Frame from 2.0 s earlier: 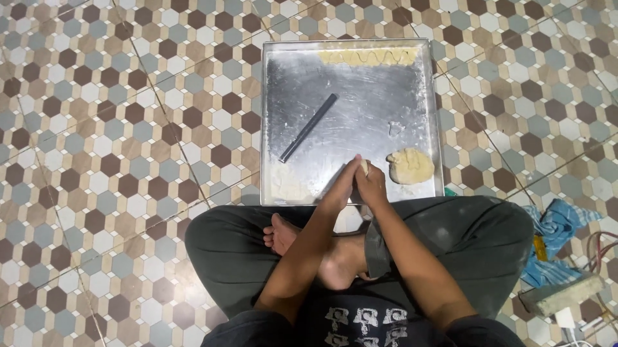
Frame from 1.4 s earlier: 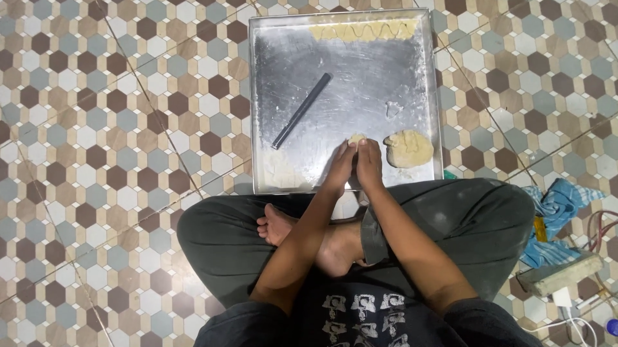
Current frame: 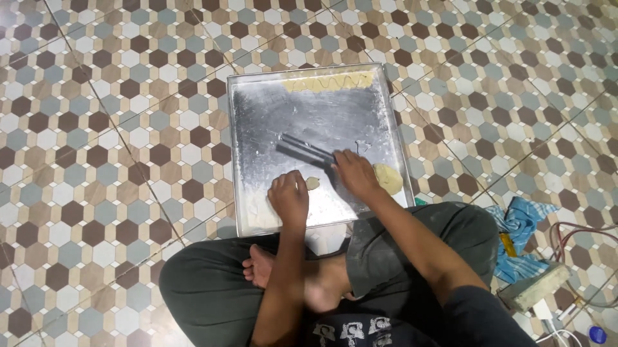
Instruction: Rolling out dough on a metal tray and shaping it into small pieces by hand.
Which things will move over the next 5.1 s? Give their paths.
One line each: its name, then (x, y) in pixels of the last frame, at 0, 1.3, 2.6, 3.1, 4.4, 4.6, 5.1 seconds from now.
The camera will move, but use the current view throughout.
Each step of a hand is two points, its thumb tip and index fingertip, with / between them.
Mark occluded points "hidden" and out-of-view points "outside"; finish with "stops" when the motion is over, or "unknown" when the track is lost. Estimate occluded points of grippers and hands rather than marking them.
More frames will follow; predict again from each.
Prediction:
dark metal rolling pin: (318, 152) (310, 179) (308, 170) (308, 171) (303, 166) stops
small piece of dough: (312, 182) (311, 176) (311, 169) stops
left hand: (298, 176)/(298, 175) (293, 183)/(292, 169) (285, 179)/(285, 171) (308, 183)/(288, 152) (288, 163)/(280, 149) (289, 165)/(279, 153) (286, 159)/(277, 147)
right hand: (333, 166)/(334, 155) (316, 181)/(320, 157) (320, 156)/(331, 161) (322, 155)/(323, 144) (318, 151)/(322, 139) (319, 154)/(324, 142) (317, 148)/(322, 137)

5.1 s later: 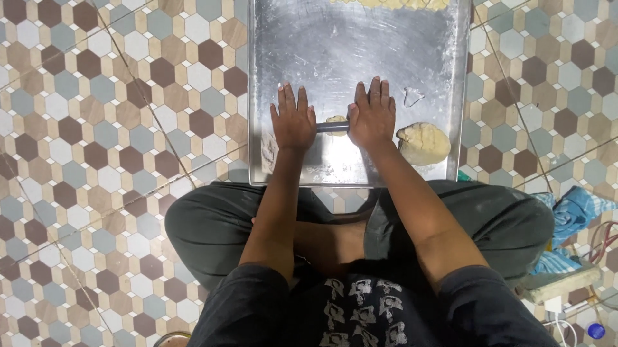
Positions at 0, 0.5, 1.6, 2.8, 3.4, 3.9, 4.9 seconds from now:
dark metal rolling pin: (332, 126) (333, 117) (335, 132) (334, 116) (334, 113) (334, 123) (335, 142)
small piece of dough: (336, 125) (335, 118) (336, 129) (336, 116) (337, 113) (335, 124) (337, 142)
left hand: (311, 108)/(301, 89) (313, 94)/(301, 72) (318, 121)/(305, 102) (317, 85)/(302, 60) (318, 86)/(305, 59) (314, 113)/(309, 89) (319, 137)/(308, 119)
right hand: (353, 104)/(361, 85) (351, 87)/(360, 69) (354, 116)/(365, 97) (351, 82)/(368, 56) (348, 79)/(367, 54) (344, 101)/(363, 81) (351, 125)/(365, 106)

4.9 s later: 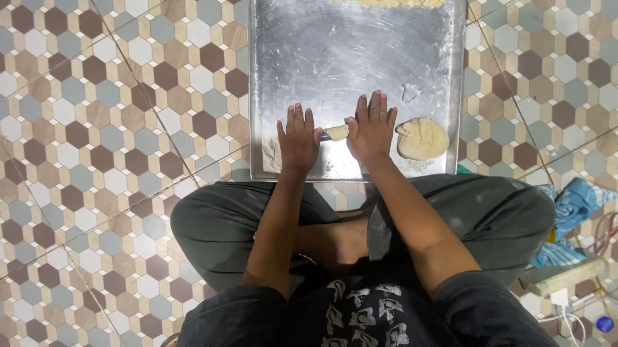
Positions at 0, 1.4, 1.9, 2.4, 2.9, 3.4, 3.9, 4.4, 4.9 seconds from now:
dark metal rolling pin: (335, 133) (332, 110) (334, 127) (335, 136) (336, 135) (332, 121) (332, 106) (332, 101) (333, 111)
small piece of dough: (337, 133) (334, 110) (337, 127) (336, 136) (337, 135) (335, 121) (334, 106) (333, 101) (335, 111)
left hand: (319, 128)/(308, 111) (314, 88)/(301, 67) (319, 120)/(311, 102) (321, 140)/(314, 117) (319, 133)/(313, 110) (315, 104)/(307, 83) (313, 79)/(300, 58) (313, 66)/(294, 48) (315, 89)/(301, 65)
right hand: (350, 115)/(363, 97) (349, 73)/(367, 50) (352, 104)/(368, 88) (353, 120)/(367, 103) (353, 116)/(367, 100) (353, 91)/(367, 71) (350, 67)/(368, 46) (352, 53)/(370, 31) (353, 72)/(371, 51)

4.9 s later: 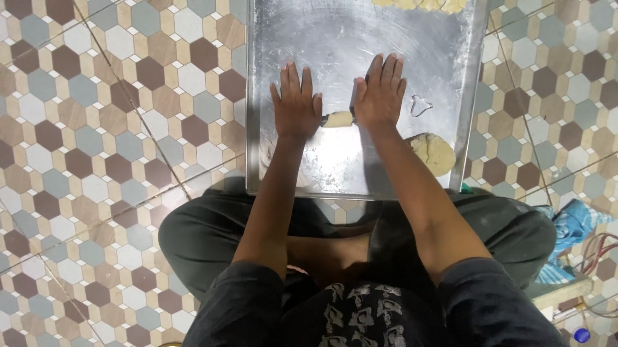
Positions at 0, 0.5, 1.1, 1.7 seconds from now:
dark metal rolling pin: (337, 120) (336, 138) (334, 143) (333, 129)
small piece of dough: (339, 120) (338, 138) (334, 143) (336, 128)
left hand: (318, 96)/(305, 68) (319, 130)/(310, 107) (319, 162)/(311, 127) (315, 114)/(307, 91)
right hand: (360, 80)/(382, 57) (357, 117)/(375, 98) (355, 135)/(373, 115) (357, 101)/(372, 81)

